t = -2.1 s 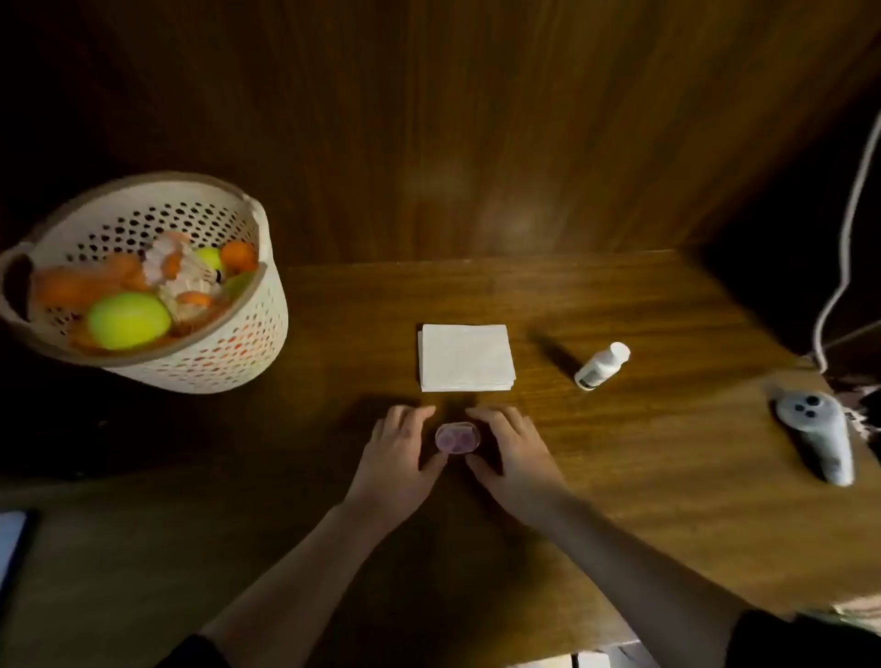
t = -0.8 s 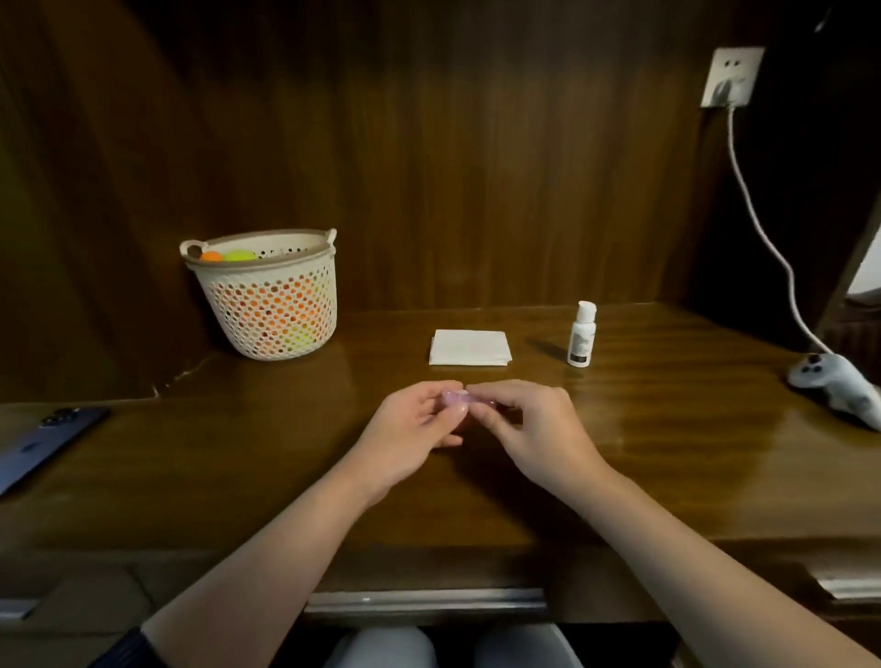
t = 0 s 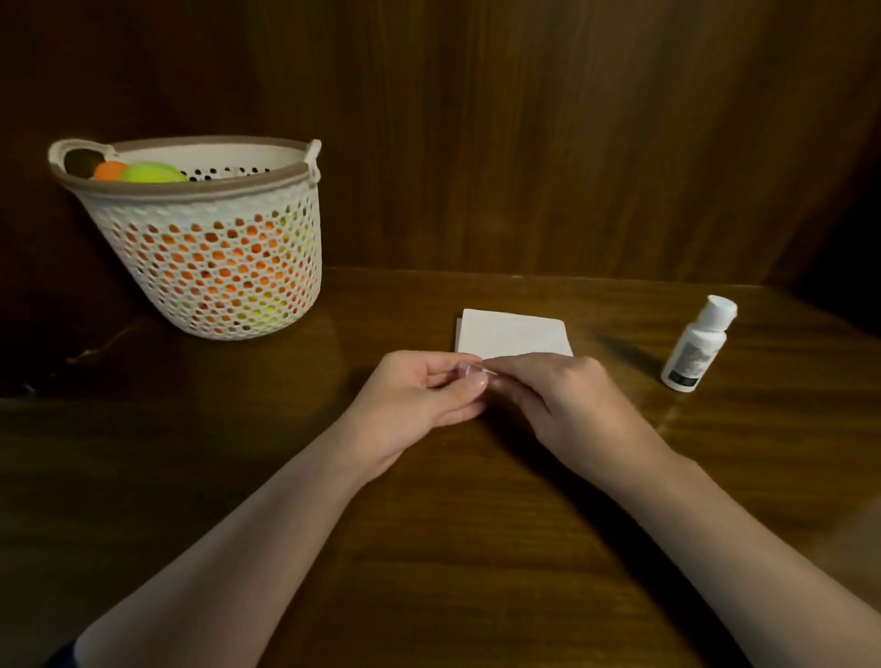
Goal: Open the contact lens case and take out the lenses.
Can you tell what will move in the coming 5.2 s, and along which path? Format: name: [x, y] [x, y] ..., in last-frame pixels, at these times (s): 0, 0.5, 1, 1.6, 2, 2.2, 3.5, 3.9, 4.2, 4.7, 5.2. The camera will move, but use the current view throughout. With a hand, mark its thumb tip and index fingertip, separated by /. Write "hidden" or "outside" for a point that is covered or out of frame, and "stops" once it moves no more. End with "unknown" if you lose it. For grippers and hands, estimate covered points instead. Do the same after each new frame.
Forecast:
clear hinged plastic box: [476, 372] [480, 368] [501, 383] [508, 391] [494, 377] [493, 376] [494, 377] [493, 376] [487, 376] [474, 360] [508, 375]
translucent contact lens case base: hidden hidden [502, 391] [506, 402] [494, 388] [493, 387] [494, 391] [496, 390] [527, 367] [528, 421] [519, 422]
pink lens case cap: hidden hidden [514, 394] [520, 403] [507, 388] [507, 387] [508, 391] [511, 390] [538, 368] [541, 420] hidden
pink lens case cap: [469, 370] [478, 376] [486, 381] [491, 394] [482, 384] [481, 383] [481, 384] [482, 386] [514, 361] [516, 417] [515, 421]
left hand: [476, 387]/[483, 364] [483, 382]/[491, 367] [490, 401]/[491, 358] [496, 417]/[494, 336] [493, 404]/[476, 322] [490, 406]/[475, 322] [490, 410]/[474, 329] [486, 410]/[474, 327] [484, 404]/[468, 322] [474, 390]/[457, 318] [492, 395]/[494, 347]
right hand: [493, 381]/[474, 363] [516, 394]/[490, 367] [517, 367]/[503, 346] [535, 350]/[535, 328] [495, 395]/[507, 373] [495, 395]/[511, 375] [497, 400]/[499, 380] [493, 398]/[506, 387] [536, 352]/[531, 356] [531, 392]/[529, 400] [505, 399]/[508, 342]

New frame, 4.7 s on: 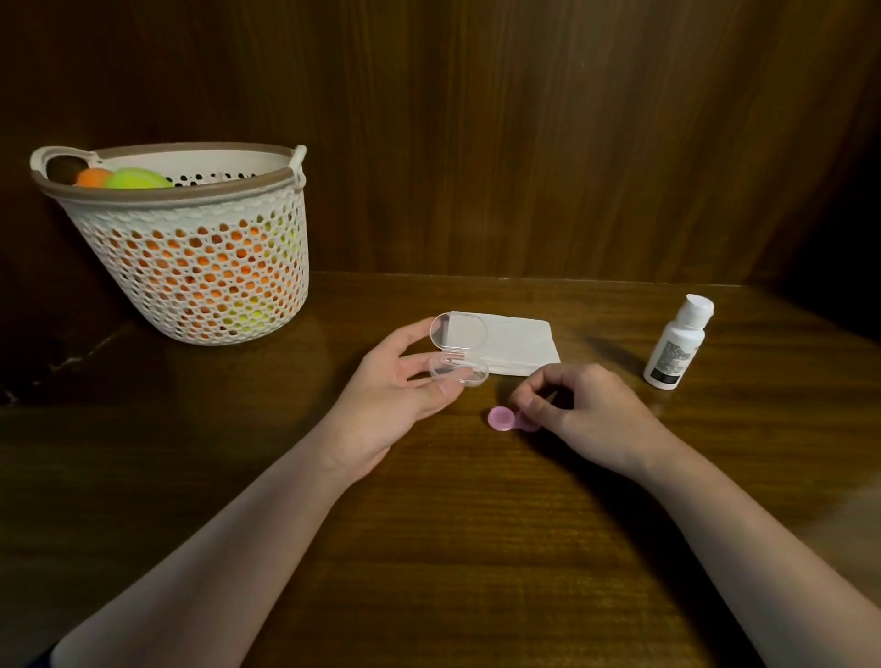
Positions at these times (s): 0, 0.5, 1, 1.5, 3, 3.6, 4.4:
clear hinged plastic box: [458, 362] [491, 376] [492, 375] [466, 369] [436, 372] stops
translucent contact lens case base: [513, 421] [503, 423] [503, 423] [503, 423] [486, 426] stops
pink lens case cap: [526, 420] hidden hidden hidden [498, 422] stops
pink lens case cap: [501, 417] [499, 421] [499, 421] [499, 421] [472, 423] stops
left hand: [459, 392]/[442, 321] [476, 396]/[478, 348] [477, 395]/[478, 361] [465, 378]/[460, 348] [483, 432]/[489, 413] [478, 436]/[490, 418] [475, 436]/[487, 412]
right hand: [516, 392]/[514, 400] [489, 400]/[491, 344] [492, 396]/[492, 366] [484, 406]/[482, 356] [485, 436]/[499, 417] [488, 438]/[496, 428] [489, 441]/[488, 412]

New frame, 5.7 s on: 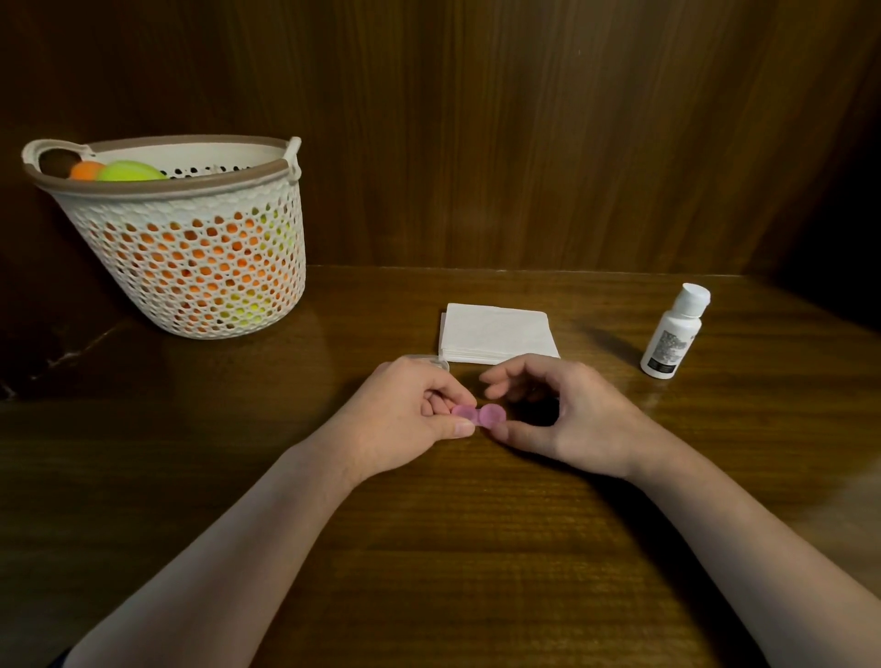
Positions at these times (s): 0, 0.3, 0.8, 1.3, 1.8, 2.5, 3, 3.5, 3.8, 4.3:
pink lens case cap: [491, 415] [491, 415] [492, 414] [492, 414] [493, 415] [523, 370] [546, 381] hidden hidden hidden
pink lens case cap: [465, 413] [465, 413] [464, 413] [465, 413] [465, 413] [466, 414] [468, 412] [470, 414] [479, 411] [489, 412]
left hand: [473, 425]/[483, 404] [471, 425]/[482, 404] [471, 425]/[481, 403] [470, 424]/[481, 403] [470, 425]/[481, 403] [469, 424]/[481, 403] [467, 422]/[484, 389] [469, 401]/[452, 421] [481, 404]/[472, 413] [493, 443]/[493, 394]
right hand: [488, 429]/[484, 383] [493, 432]/[480, 382] [485, 438]/[480, 383] [486, 442]/[479, 370] [486, 443]/[479, 378] [517, 374]/[508, 362] [538, 369]/[534, 359] [511, 411]/[499, 382] [502, 420]/[487, 377] [491, 426]/[480, 386]

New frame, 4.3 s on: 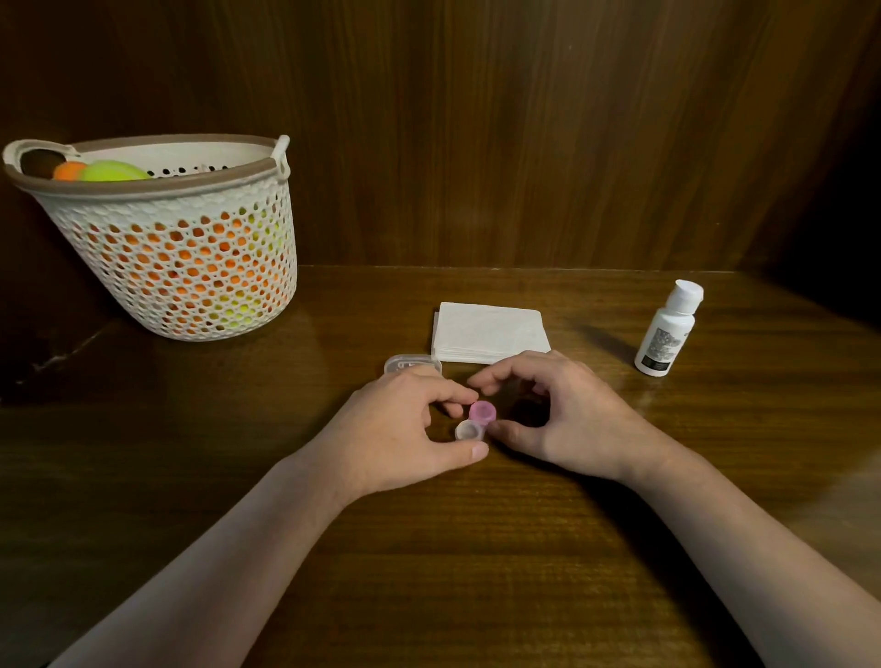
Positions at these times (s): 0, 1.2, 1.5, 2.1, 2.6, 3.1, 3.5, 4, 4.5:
left hand: [486, 444]/[486, 394] [472, 430]/[463, 415] [472, 427]/[470, 414] [470, 430]/[476, 417] stops
right hand: [484, 426]/[472, 386] [475, 429]/[491, 417] [474, 434]/[492, 420] [478, 432]/[492, 424] [472, 439]/[479, 422] [471, 446]/[472, 389] [476, 443]/[471, 388] [482, 437]/[469, 387] [475, 442]/[468, 378]

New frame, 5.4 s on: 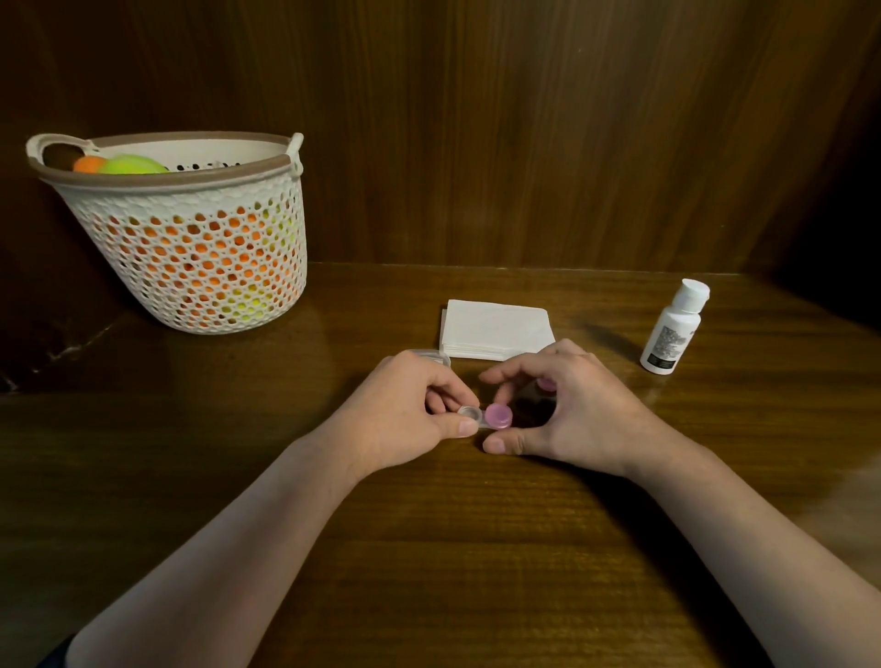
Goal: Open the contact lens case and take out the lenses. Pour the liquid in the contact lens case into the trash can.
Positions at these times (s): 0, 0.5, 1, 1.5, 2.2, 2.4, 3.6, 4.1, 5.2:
translucent contact lens case base: [483, 419] [483, 417] [483, 418] [483, 417] [484, 417] [483, 417] [432, 462] outside outside
pink lens case cap: [498, 415] [498, 413] [504, 394] [530, 357] [520, 376] [517, 386] [517, 386] [517, 386] hidden
left hand: [475, 423]/[484, 406] [475, 423]/[485, 404] [475, 423]/[484, 404] [475, 423]/[484, 405] [474, 425]/[483, 404] [475, 426]/[482, 407] [420, 470]/[429, 443] outside outside
right hand: [481, 449]/[477, 378] [478, 443]/[473, 375] [491, 408]/[479, 375] [521, 364]/[515, 346] [503, 367]/[516, 379] [503, 359]/[504, 361] [438, 486]/[432, 446] outside outside

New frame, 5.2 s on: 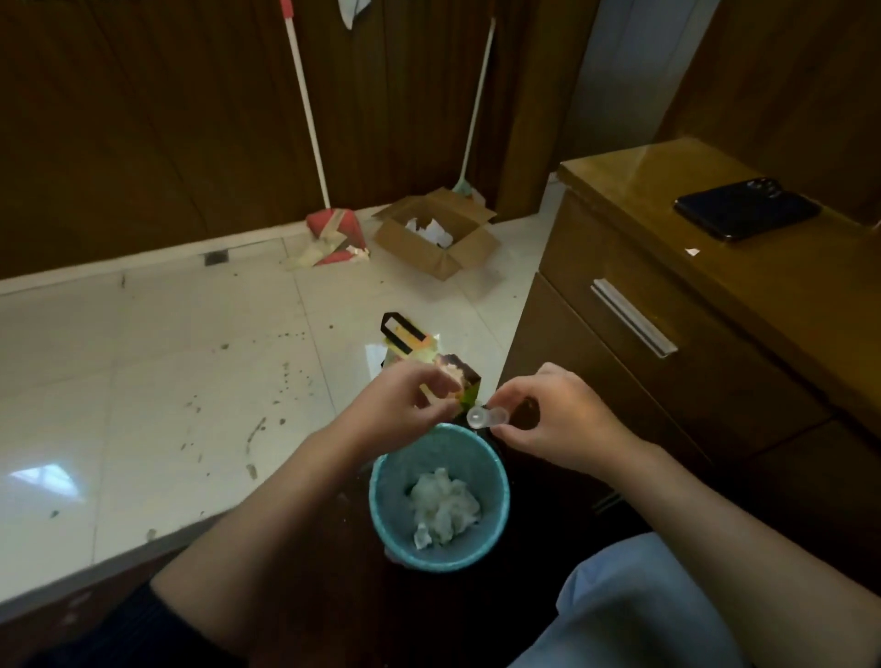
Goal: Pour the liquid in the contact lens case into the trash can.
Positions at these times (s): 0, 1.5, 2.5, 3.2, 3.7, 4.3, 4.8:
translucent contact lens case base: [487, 416] [455, 438] hidden hidden outside hidden outside
left hand: [459, 403]/[461, 392] [408, 442]/[417, 433] [419, 468]/[409, 470] [407, 444]/[410, 426] [791, 377]/[836, 307] unknown
right hand: [490, 426]/[488, 403] [452, 434]/[455, 443] [467, 433]/[452, 425] [456, 411]/[452, 405] outside unknown

